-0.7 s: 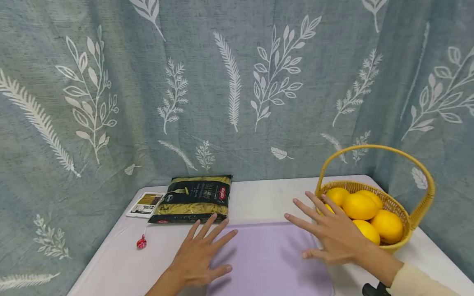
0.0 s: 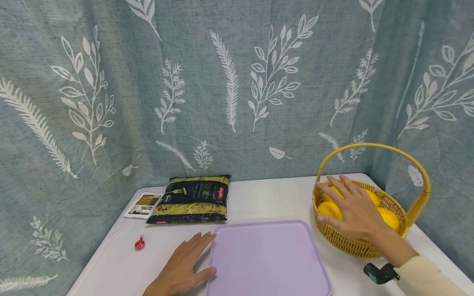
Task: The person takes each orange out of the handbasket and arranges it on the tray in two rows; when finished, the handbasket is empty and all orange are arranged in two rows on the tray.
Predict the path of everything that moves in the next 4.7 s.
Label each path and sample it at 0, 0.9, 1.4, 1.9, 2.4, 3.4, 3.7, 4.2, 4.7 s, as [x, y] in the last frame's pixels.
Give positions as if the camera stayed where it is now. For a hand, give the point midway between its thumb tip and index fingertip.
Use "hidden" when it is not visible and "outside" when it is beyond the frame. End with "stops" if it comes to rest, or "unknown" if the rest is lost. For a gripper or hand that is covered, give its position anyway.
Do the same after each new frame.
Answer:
yellow orange: [355, 205] [355, 205] [351, 204] [351, 201] [344, 196] [303, 197] [289, 199] [271, 203] [252, 213]
right hand: [306, 198] [331, 195] [332, 200] [333, 196] [326, 189] [289, 187] [277, 189] [260, 192] [243, 201]

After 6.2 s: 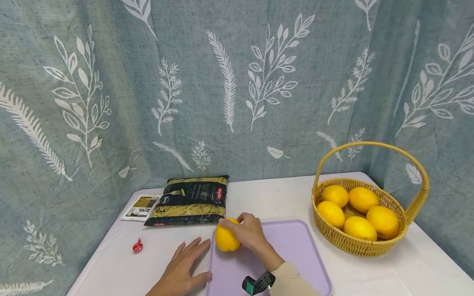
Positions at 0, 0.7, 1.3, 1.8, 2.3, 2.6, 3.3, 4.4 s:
right hand: [219, 221] [216, 220] [215, 221] [218, 216] [229, 206] [243, 198] [282, 190] [313, 201]

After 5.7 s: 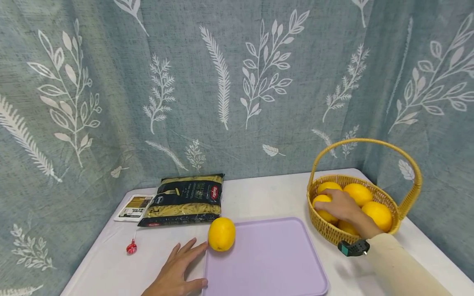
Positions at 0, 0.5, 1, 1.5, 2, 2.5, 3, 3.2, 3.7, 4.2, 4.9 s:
yellow orange: [324, 208] [326, 200] [321, 195] [307, 194] [290, 199] [273, 205] [259, 213] [256, 217] [249, 227] stops
right hand: [305, 198] [308, 188] [304, 183] [291, 183] [274, 188] [257, 195] [245, 202] [241, 206] [235, 215] [234, 217] [233, 211]

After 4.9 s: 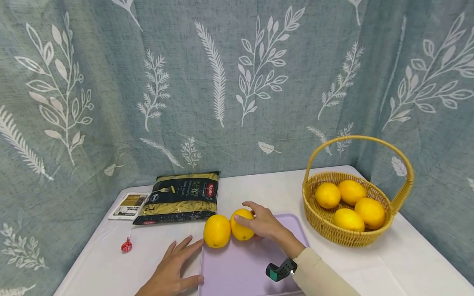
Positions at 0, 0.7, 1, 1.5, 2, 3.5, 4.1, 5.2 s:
yellow orange: [327, 196] [327, 196] [327, 196] [327, 196] [327, 196] [325, 194] [323, 192] [319, 180]
right hand: [229, 209] [241, 195] [254, 185] [273, 176] [294, 182] [308, 185] [305, 183] [302, 174]

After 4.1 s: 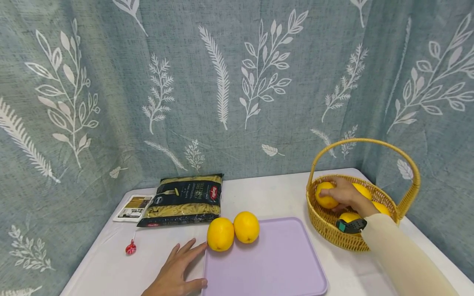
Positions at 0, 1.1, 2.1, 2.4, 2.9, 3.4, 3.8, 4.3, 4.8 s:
yellow orange: [327, 195] [323, 183] [321, 181] [308, 190] [287, 205] [275, 218] [271, 223] stops
right hand: [309, 186] [306, 176] [305, 174] [294, 182] [274, 198] [262, 210] [258, 217] [257, 214] [258, 213]

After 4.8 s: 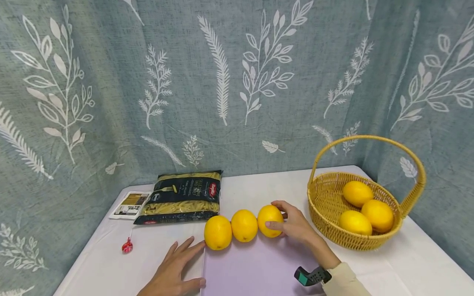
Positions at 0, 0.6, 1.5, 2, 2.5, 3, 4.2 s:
yellow orange: [355, 223] [355, 223] [355, 223] [355, 223] [353, 223] [348, 220] [340, 202]
right hand: [258, 211] [264, 201] [318, 190] [327, 197] [323, 206] [323, 209] [319, 189]

